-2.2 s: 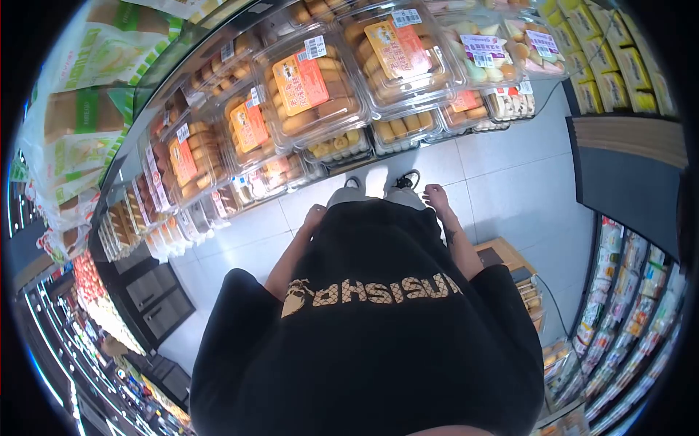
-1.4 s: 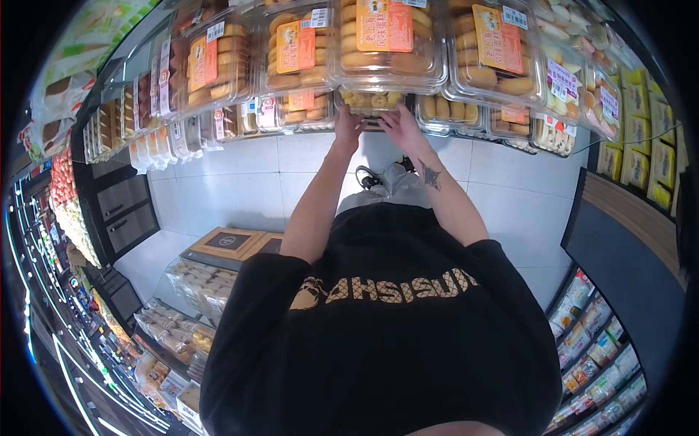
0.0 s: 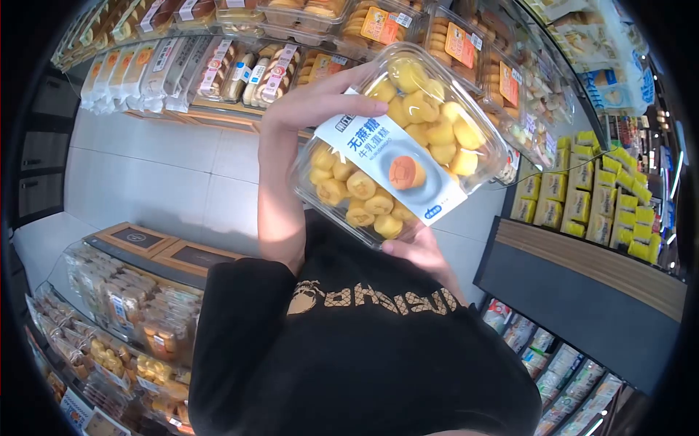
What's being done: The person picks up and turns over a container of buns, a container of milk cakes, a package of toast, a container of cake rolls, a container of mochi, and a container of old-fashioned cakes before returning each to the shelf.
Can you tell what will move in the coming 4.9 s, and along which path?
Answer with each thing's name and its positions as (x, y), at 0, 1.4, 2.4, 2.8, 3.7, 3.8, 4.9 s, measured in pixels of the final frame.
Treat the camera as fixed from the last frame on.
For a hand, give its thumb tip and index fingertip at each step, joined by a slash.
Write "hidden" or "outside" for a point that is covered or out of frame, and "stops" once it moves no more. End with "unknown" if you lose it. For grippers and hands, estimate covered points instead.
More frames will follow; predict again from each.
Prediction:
clear box of yellow milk cakes with blue-white label: (398, 148) (370, 147) (381, 139) (392, 158) (335, 202) (343, 205) (362, 206)
left hand: (388, 108)/(397, 75) (340, 100)/(350, 84) (326, 76)/(343, 77) (362, 117)/(366, 91) (330, 188)/(358, 167) (332, 188)/(365, 171) (308, 198)/(349, 185)
right hand: (385, 249)/(384, 197) (365, 231)/(362, 192) (376, 223)/(369, 185) (355, 241)/(340, 206) (407, 212)/(427, 168) (407, 190)/(417, 152) (446, 187)/(439, 171)

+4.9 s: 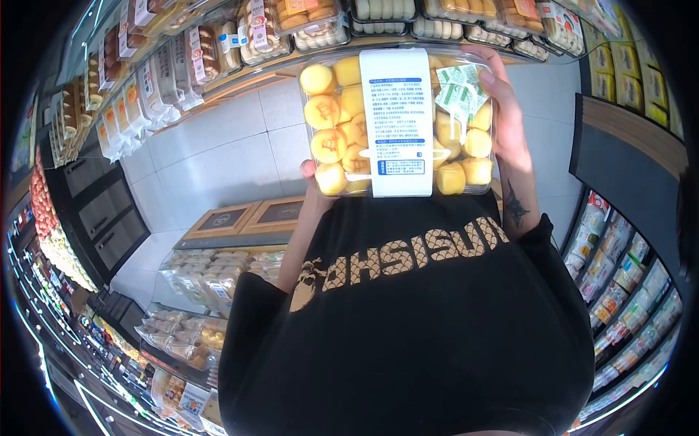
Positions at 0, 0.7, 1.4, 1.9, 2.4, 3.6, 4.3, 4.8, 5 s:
clear box of yellow milk cakes with blue-white label: (396, 123) (388, 122) (403, 123) (395, 126) (391, 125) (359, 116) (401, 72) (397, 75) (378, 44)
left hand: (305, 150)/(359, 110) (298, 141)/(348, 105) (292, 138)/(316, 121) (278, 137)/(303, 136) (274, 136)/(306, 130) (330, 101)/(344, 74) (317, 96)/(249, 61) (334, 74)/(356, 70) (342, 58)/(355, 54)
right hand: (484, 74)/(468, 52) (481, 72)/(455, 46) (513, 81)/(477, 51) (520, 88)/(480, 49) (509, 82)/(470, 46) (467, 57)/(432, 43) (383, 41)/(370, 20) (452, 63)/(416, 61) (443, 52)/(417, 59)

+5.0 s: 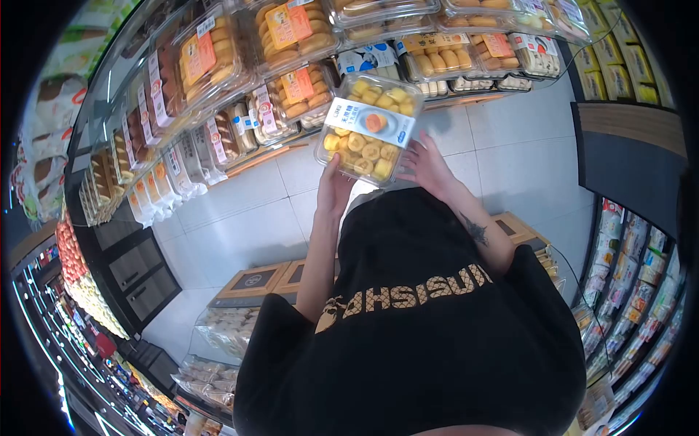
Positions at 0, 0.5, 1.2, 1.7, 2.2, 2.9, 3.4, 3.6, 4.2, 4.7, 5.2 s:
clear box of yellow milk cakes with blue-white label: (370, 128) (372, 77) (367, 64) (367, 64) (367, 64) (367, 64) (367, 64) (367, 64) hidden hidden hidden
left hand: (339, 155)/(350, 145) (368, 92)/(372, 92) (349, 186)/(351, 185) (361, 208)/(362, 207) (403, 178)/(402, 178) (412, 258)/(414, 256) (371, 288)/(371, 285) (356, 292)/(358, 288) (314, 307)/(320, 302) (282, 328)/(285, 323) (260, 394)/(271, 398)
right hand: (422, 134)/(403, 139) (405, 83)/(402, 80) (448, 163)/(451, 165) (463, 168)/(465, 168) (488, 155)/(489, 161) (418, 161)/(418, 161) (353, 190)/(358, 189) (322, 204)/(326, 201) (262, 238)/(266, 234) (249, 262)/(251, 261) (229, 384)/(233, 382)

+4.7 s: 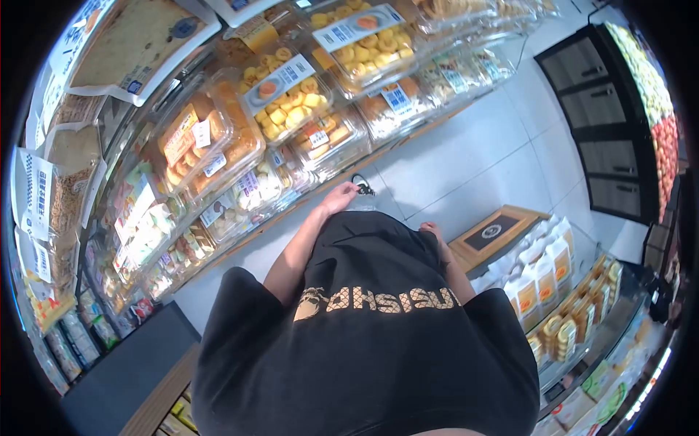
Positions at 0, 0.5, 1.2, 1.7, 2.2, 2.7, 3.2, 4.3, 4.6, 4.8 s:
clear box of yellow milk cakes with blue-white label: (363, 40) (363, 40) (357, 71) (435, 114) (458, 109) (456, 91) (452, 96) (461, 120) (456, 125) (457, 129)
left hand: (357, 192)/(357, 191) (357, 83)/(335, 69) (331, 122)/(320, 106) (379, 114)/(373, 103) (409, 83)/(411, 77) (420, 65)/(416, 57) (411, 75)/(406, 69) (448, 71)/(436, 56) (443, 90)/(426, 71) (450, 122)/(422, 100)
right hand: (424, 227)/(421, 228) (444, 67)/(435, 64) (431, 70)/(414, 74) (484, 146)/(455, 124) (496, 145)/(475, 129) (491, 127)/(472, 112) (489, 128)/(471, 112) (506, 116)/(514, 90) (504, 114)/(514, 82) (502, 117)/(516, 79)

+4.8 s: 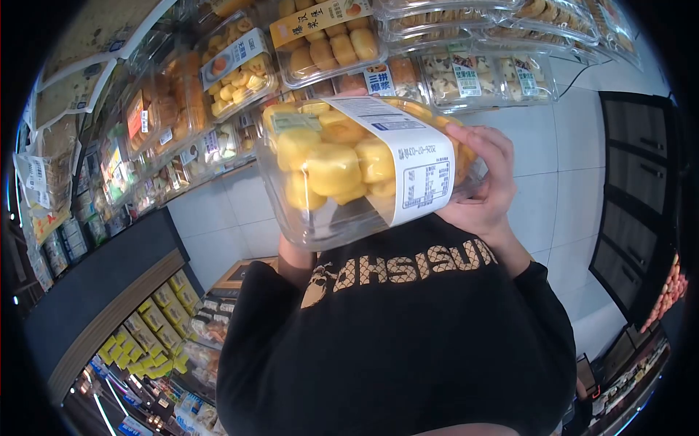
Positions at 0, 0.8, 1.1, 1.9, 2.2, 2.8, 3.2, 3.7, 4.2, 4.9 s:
clear box of yellow milk cakes with blue-white label: (369, 167) (378, 175) (362, 161) (288, 60) (305, 33) (318, 20) (310, 30) (310, 30) (310, 30) hidden
left hand: (336, 166)/(331, 120) (349, 117)/(374, 133) (347, 124)/(385, 136) (245, 94)/(241, 84) (255, 50)/(247, 43) (268, 38)/(258, 32) (321, 164)/(325, 159) (396, 237)/(400, 237) (350, 267)/(352, 263) (303, 271)/(313, 264)
right hand: (429, 178)/(465, 134) (388, 259)/(382, 189) (386, 235)/(398, 197) (362, 88)/(347, 84) (360, 64)/(358, 56) (382, 64)/(378, 48) (406, 136)/(401, 133) (379, 177)/(379, 169) (317, 205)/(314, 190) (247, 226)/(248, 221)

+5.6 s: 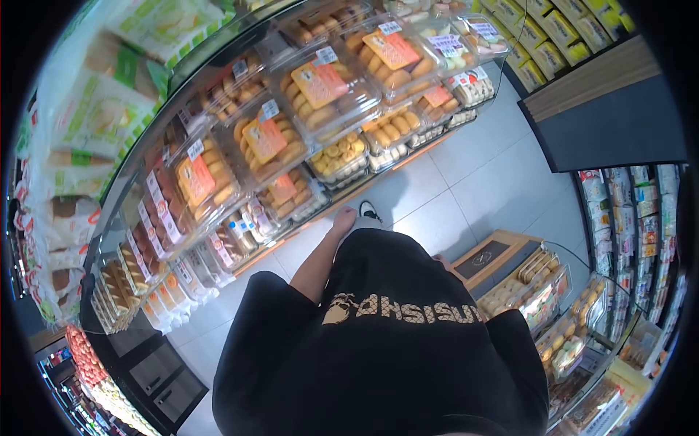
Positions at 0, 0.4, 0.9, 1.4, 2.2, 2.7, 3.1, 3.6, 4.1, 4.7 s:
clear box of brown old-fashioned cakes with orange label: (391, 56) (391, 56) (387, 61) (424, 84) (465, 96) (459, 99) (458, 101) (453, 100) (450, 81) (450, 77)
left hand: (355, 210)/(354, 212) (384, 192)/(383, 196) (408, 96)/(408, 94) (431, 106)/(423, 105) (440, 56)/(449, 52) (431, 63)/(442, 56) (426, 68)/(437, 61) (421, 71)/(431, 66) (473, 113)/(443, 95) (457, 99)/(432, 84)
right hand: (430, 257)/(432, 258) (445, 203)/(445, 205) (453, 61)/(447, 58) (485, 104)/(488, 98) (502, 112)/(474, 100) (499, 115)/(470, 104) (498, 116)/(469, 105) (495, 114)/(474, 105) (498, 69)/(481, 58) (499, 102)/(475, 82)

